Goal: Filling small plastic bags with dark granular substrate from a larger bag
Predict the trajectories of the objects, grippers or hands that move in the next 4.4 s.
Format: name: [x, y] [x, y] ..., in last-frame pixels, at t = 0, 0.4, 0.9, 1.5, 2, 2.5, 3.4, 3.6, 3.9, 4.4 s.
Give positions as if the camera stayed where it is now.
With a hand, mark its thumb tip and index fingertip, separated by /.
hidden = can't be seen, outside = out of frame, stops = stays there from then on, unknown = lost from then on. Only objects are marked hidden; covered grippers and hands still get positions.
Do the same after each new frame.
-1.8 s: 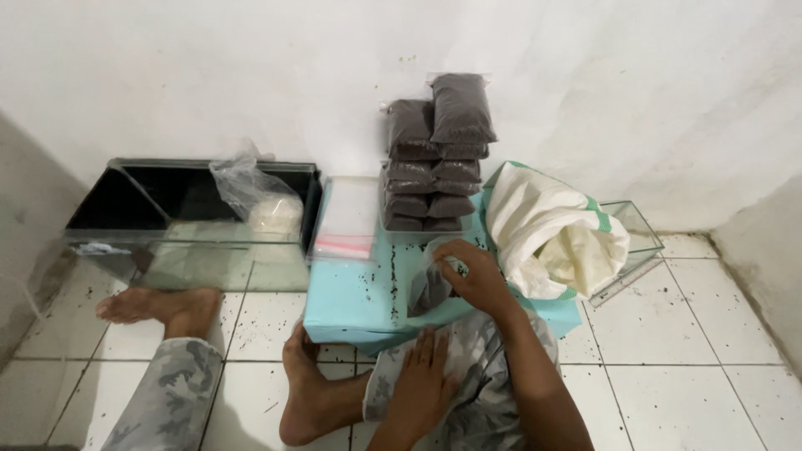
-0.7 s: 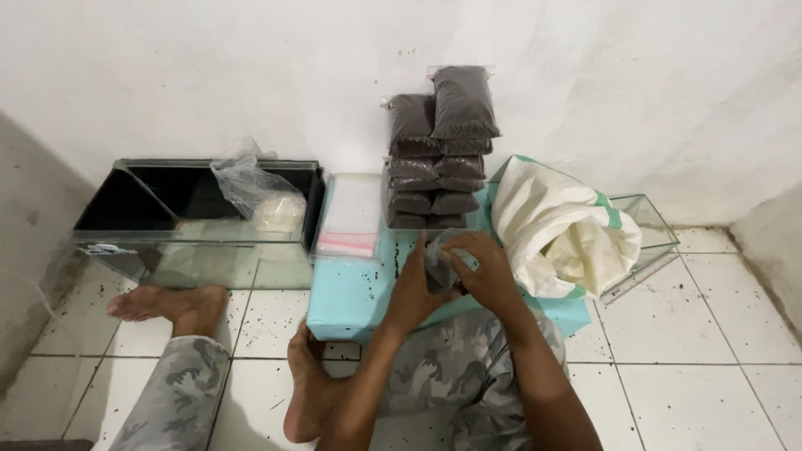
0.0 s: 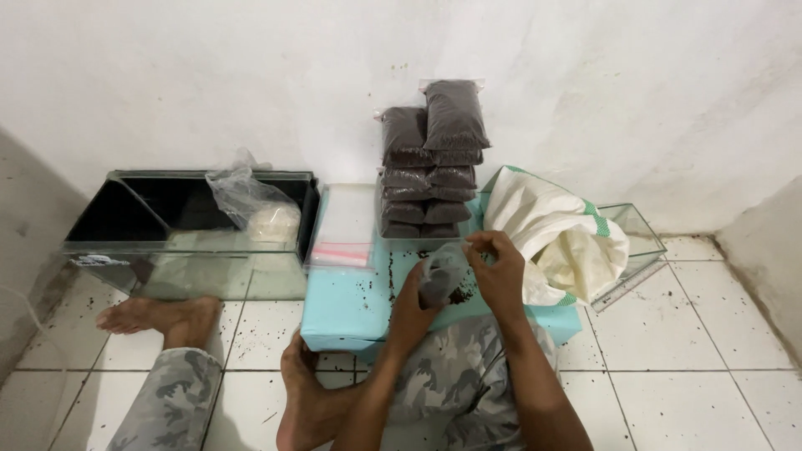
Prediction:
partly filled clear zip bag of dark granules: [441, 277] [441, 277] [438, 276] [431, 275] [435, 271] [440, 278] [433, 283] [433, 280] [433, 275] [422, 270]
left hand: [450, 292]/[425, 253] [457, 298]/[421, 249] [450, 297]/[422, 251] [448, 296]/[408, 248] [442, 298]/[416, 256] [446, 301]/[422, 256] [443, 304]/[416, 257] [438, 304]/[419, 261] [444, 309]/[417, 266] [430, 293]/[400, 262]
right hand: [466, 245]/[470, 239] [470, 241]/[478, 231] [470, 238]/[473, 235] [473, 237]/[476, 257] [473, 237]/[477, 255] [465, 238]/[467, 240] [448, 267]/[451, 269] [442, 261]/[440, 269] [449, 258]/[444, 253] [443, 315]/[457, 290]

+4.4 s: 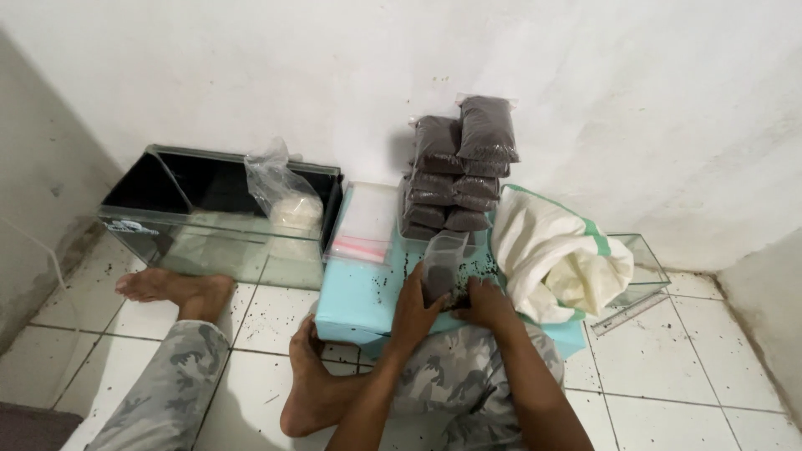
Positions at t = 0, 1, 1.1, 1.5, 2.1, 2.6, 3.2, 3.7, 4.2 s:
partly filled clear zip bag of dark granules: [442, 268] [448, 272] [451, 272] [447, 267] [409, 254] [416, 254] [422, 252] [428, 259] [448, 266]
left hand: [449, 291]/[421, 259] [453, 299]/[430, 265] [452, 297]/[433, 266] [455, 295]/[425, 258] [421, 281]/[391, 260] [423, 276]/[391, 254] [425, 276]/[400, 254] [433, 283]/[405, 252] [449, 291]/[433, 260]
right hand: [455, 315]/[470, 292] [493, 247]/[495, 242] [502, 240]/[503, 235] [499, 240]/[494, 234] [445, 294]/[443, 263] [448, 274]/[446, 283] [445, 291]/[442, 281] [450, 279]/[452, 286] [484, 248]/[485, 243]

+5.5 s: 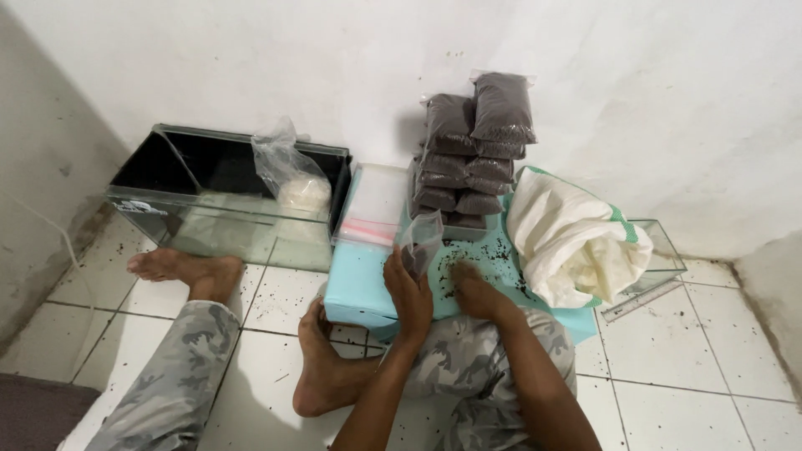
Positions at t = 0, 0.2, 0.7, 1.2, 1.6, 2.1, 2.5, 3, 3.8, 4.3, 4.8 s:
partly filled clear zip bag of dark granules: [420, 244] [422, 246] [425, 248] [460, 249] [480, 254] [483, 257] [485, 245] [483, 252] [473, 244] [472, 252] [473, 252]
left hand: [422, 270]/[394, 245] [422, 271]/[397, 246] [426, 271]/[402, 245] [478, 276]/[449, 240] [495, 290]/[459, 240] [502, 285]/[467, 236] [499, 264]/[464, 216] [492, 273]/[460, 220] [486, 264]/[442, 212] [484, 258]/[440, 214] [489, 277]/[447, 229]
right hand: [455, 291]/[448, 274] [466, 274]/[466, 253] [454, 279]/[449, 262] [488, 247]/[486, 232] [516, 242]/[513, 226] [527, 236]/[530, 220] [529, 234]/[530, 222] [526, 234]/[528, 226] [523, 233]/[525, 226] [520, 235]/[522, 227] [506, 238]/[513, 226]

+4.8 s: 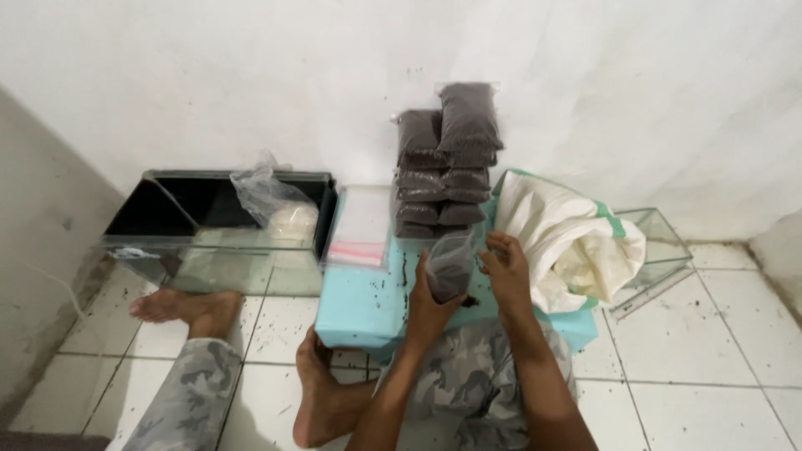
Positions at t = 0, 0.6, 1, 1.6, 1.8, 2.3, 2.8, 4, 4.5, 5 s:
partly filled clear zip bag of dark granules: [450, 267] [455, 277] [456, 269] [468, 248] [466, 257] [447, 243] [442, 228] [459, 271] [461, 277] [462, 262]
left hand: [468, 291]/[422, 245] [457, 253]/[454, 251] [447, 247]/[441, 262] [461, 234]/[469, 236] [461, 242]/[459, 247] [458, 191]/[467, 184] [474, 262]/[429, 211] [479, 284]/[432, 236] [447, 267]/[474, 250] [445, 238]/[441, 238]
right hand: [483, 249]/[491, 235] [475, 261]/[483, 239] [465, 270]/[481, 234] [478, 258]/[491, 228] [480, 260]/[491, 231] [438, 285]/[441, 244] [449, 289]/[459, 223] [504, 262]/[507, 244] [491, 265]/[470, 256] [511, 250]/[496, 255]

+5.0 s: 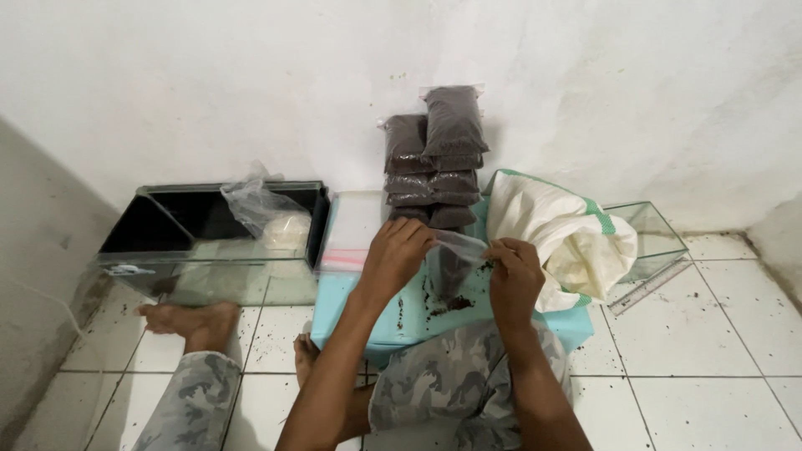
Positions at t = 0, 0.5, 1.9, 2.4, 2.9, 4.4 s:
partly filled clear zip bag of dark granules: [452, 263] [457, 266] [465, 255] [467, 265] [464, 261] [435, 270]
left hand: [434, 240]/[430, 240] [450, 293]/[458, 262] [459, 228]/[457, 236] [479, 242]/[462, 244] [467, 242]/[463, 239] [443, 307]/[411, 249]
right hand: [501, 248]/[486, 254] [487, 261]/[480, 260] [497, 254]/[495, 247] [495, 256]/[494, 249] [496, 255]/[492, 248] [437, 265]/[443, 256]

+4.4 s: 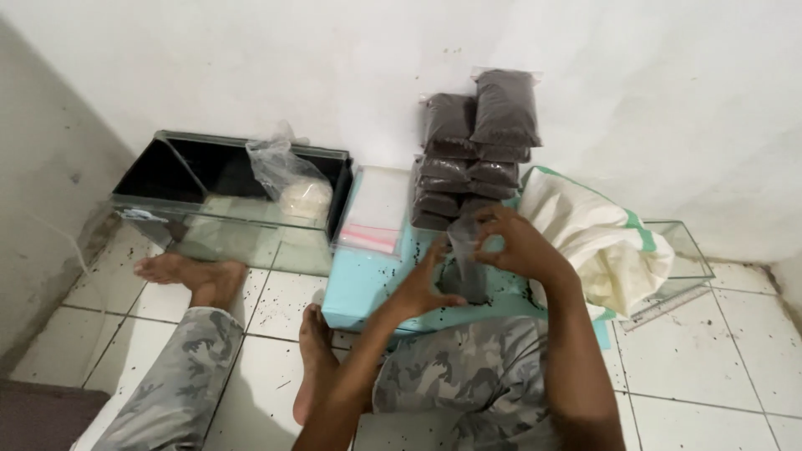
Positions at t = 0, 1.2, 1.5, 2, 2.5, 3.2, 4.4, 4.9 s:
left hand: [470, 302]/[442, 237] [474, 289]/[444, 236] [471, 301]/[456, 251] [472, 293]/[443, 240] [477, 295]/[443, 241] [476, 304]/[456, 264] stops
right hand: [470, 258]/[476, 250] [481, 245]/[473, 237] [474, 255]/[470, 241] [480, 242]/[473, 244] [483, 236]/[477, 233] [475, 253]/[481, 258] [477, 233]/[479, 218] [478, 267]/[477, 258]

